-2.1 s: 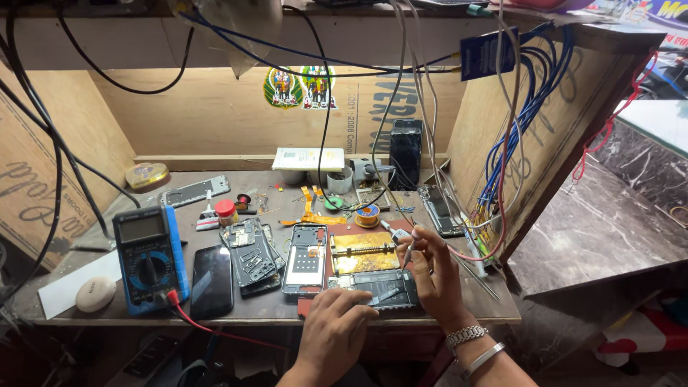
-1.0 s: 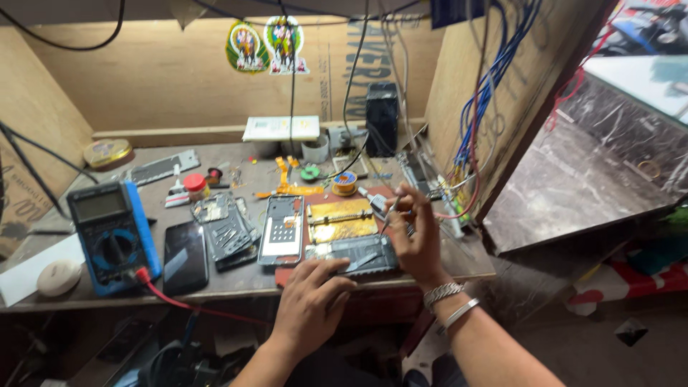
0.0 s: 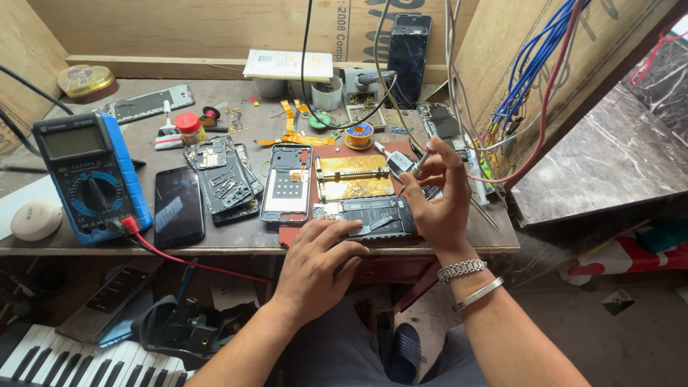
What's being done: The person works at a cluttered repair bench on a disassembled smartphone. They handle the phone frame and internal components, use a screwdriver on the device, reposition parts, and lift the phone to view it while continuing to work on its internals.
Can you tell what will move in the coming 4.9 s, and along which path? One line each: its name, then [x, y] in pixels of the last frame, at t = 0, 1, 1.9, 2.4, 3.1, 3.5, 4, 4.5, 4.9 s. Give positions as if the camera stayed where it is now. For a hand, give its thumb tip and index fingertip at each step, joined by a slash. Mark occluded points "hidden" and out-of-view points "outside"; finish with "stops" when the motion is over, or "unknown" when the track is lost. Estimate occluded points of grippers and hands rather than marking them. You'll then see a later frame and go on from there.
small silver precision screwdriver with pink cap: [417, 169] [410, 167] [399, 163] [409, 163] [424, 163] [428, 163] [426, 164] [422, 167] [420, 167]
right hand: [406, 177]/[433, 140] [403, 179]/[433, 145] [388, 166]/[386, 167] [402, 164]/[398, 163] [416, 171]/[451, 128] [420, 171]/[449, 132] [418, 172]/[445, 133] [408, 172]/[431, 143] [404, 173]/[431, 140]

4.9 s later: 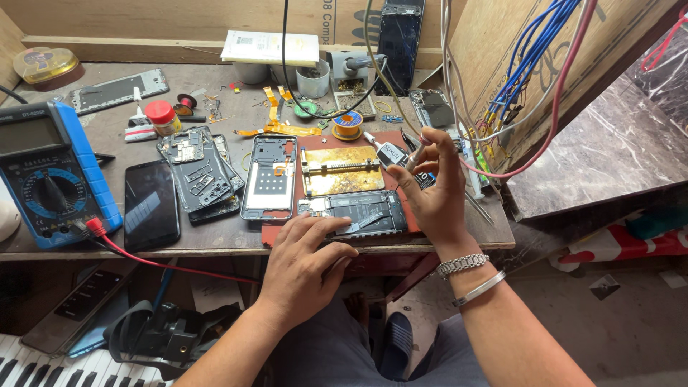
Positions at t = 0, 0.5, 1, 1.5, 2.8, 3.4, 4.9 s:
small silver precision screwdriver with pink cap: [412, 162] [412, 166] [410, 169] [415, 163] [416, 162] [427, 162] [400, 170]
left hand: [344, 261]/[349, 254] [344, 261]/[349, 253] [345, 261]/[349, 254] [343, 262]/[348, 255] [344, 262]/[349, 254] [363, 256]/[367, 247] [363, 187]/[359, 185]
right hand: [395, 168]/[424, 133] [402, 167]/[425, 135] [414, 174]/[424, 144] [404, 170]/[431, 136] [421, 171]/[439, 130] [414, 170]/[442, 130] [394, 185]/[424, 150]

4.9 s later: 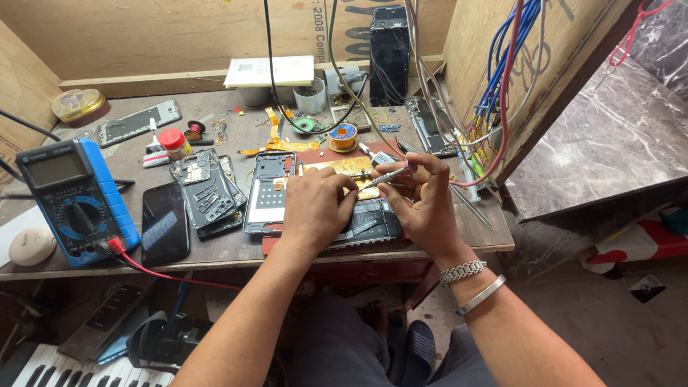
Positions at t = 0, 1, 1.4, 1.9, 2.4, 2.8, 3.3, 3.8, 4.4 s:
small silver precision screwdriver with pink cap: [387, 177] [406, 174] [401, 176] [392, 181] [391, 178] [390, 179] [388, 182] [392, 178] [392, 174]
left hand: [356, 195]/[353, 194] [344, 201]/[344, 194] [332, 251]/[334, 241] stops
right hand: [383, 191]/[407, 157] [402, 184]/[423, 138] [398, 185]/[414, 140] [391, 188]/[399, 147] [385, 187]/[400, 152] [381, 185]/[399, 150] [390, 181]/[397, 150] [382, 183]/[403, 147] [380, 181]/[400, 143]

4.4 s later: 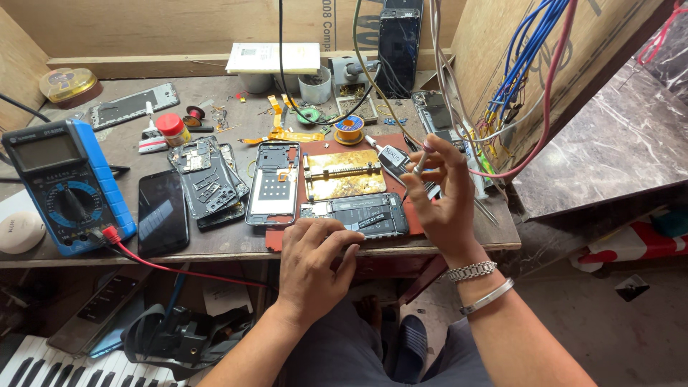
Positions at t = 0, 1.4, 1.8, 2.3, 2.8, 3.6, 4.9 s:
small silver precision screwdriver with pink cap: [418, 170] [405, 174] [389, 168] [400, 171] [400, 174] [400, 182] [394, 167]
left hand: [354, 249]/[358, 239] [377, 231]/[371, 220] [375, 226]/[369, 217] [375, 230]/[369, 221] [377, 231]/[371, 223] [375, 232]/[369, 222] [382, 230]/[364, 189]
right hand: [405, 177]/[429, 140] [392, 186]/[418, 150] [384, 181]/[389, 147] [389, 170]/[400, 143] [396, 167]/[402, 146] [406, 167]/[416, 142] [395, 175]/[420, 148]

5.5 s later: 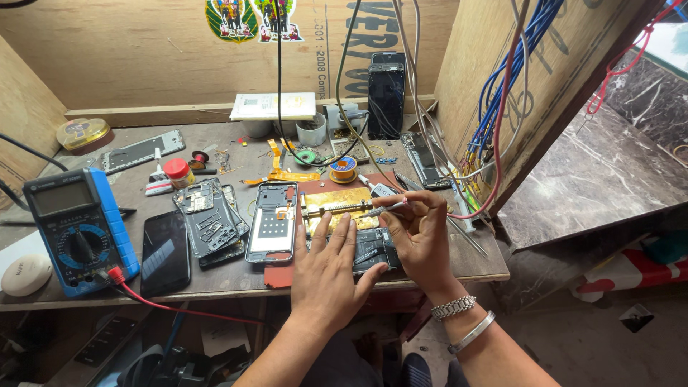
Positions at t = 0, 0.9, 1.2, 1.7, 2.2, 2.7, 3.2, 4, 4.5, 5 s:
small silver precision screwdriver with pink cap: [386, 209] [386, 209] [395, 206] [413, 214] [413, 218] [411, 220] [405, 224] [406, 228] [405, 228] [412, 224]
left hand: [384, 266]/[349, 219] [383, 267]/[348, 220] [375, 268]/[360, 236] [371, 275]/[362, 269] stops
right hand: [385, 217]/[406, 194] [387, 217]/[409, 193] [396, 213]/[421, 192] [410, 218]/[426, 183] [416, 218]/[429, 184] [412, 219]/[423, 186] [391, 224]/[406, 197] [407, 219]/[414, 198] [406, 229]/[416, 200] [405, 229]/[422, 195]

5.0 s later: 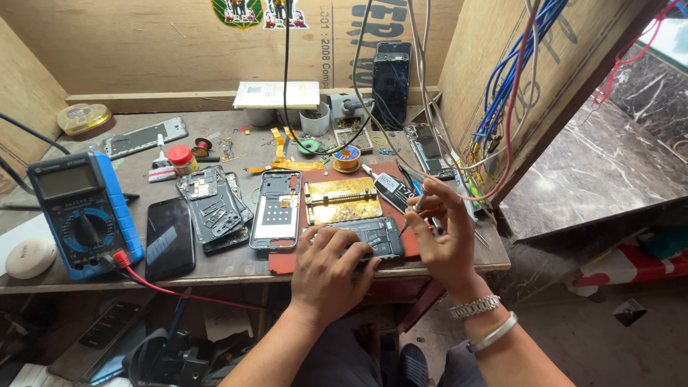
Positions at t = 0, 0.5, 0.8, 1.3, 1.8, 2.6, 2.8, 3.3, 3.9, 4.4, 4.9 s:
small silver precision screwdriver with pink cap: [416, 210] [411, 208] [408, 209] [412, 214] [409, 222] [401, 233] [401, 233] [405, 231] [409, 227] [410, 229] [406, 233]
right hand: [409, 214]/[426, 180] [405, 221]/[419, 179] [405, 227]/[416, 179] [407, 232]/[426, 180] [408, 241]/[421, 191] [389, 245]/[389, 208] [396, 246]/[398, 211] [399, 229]/[402, 199] [405, 234]/[407, 199] [405, 235]/[406, 204] [404, 239]/[403, 199]

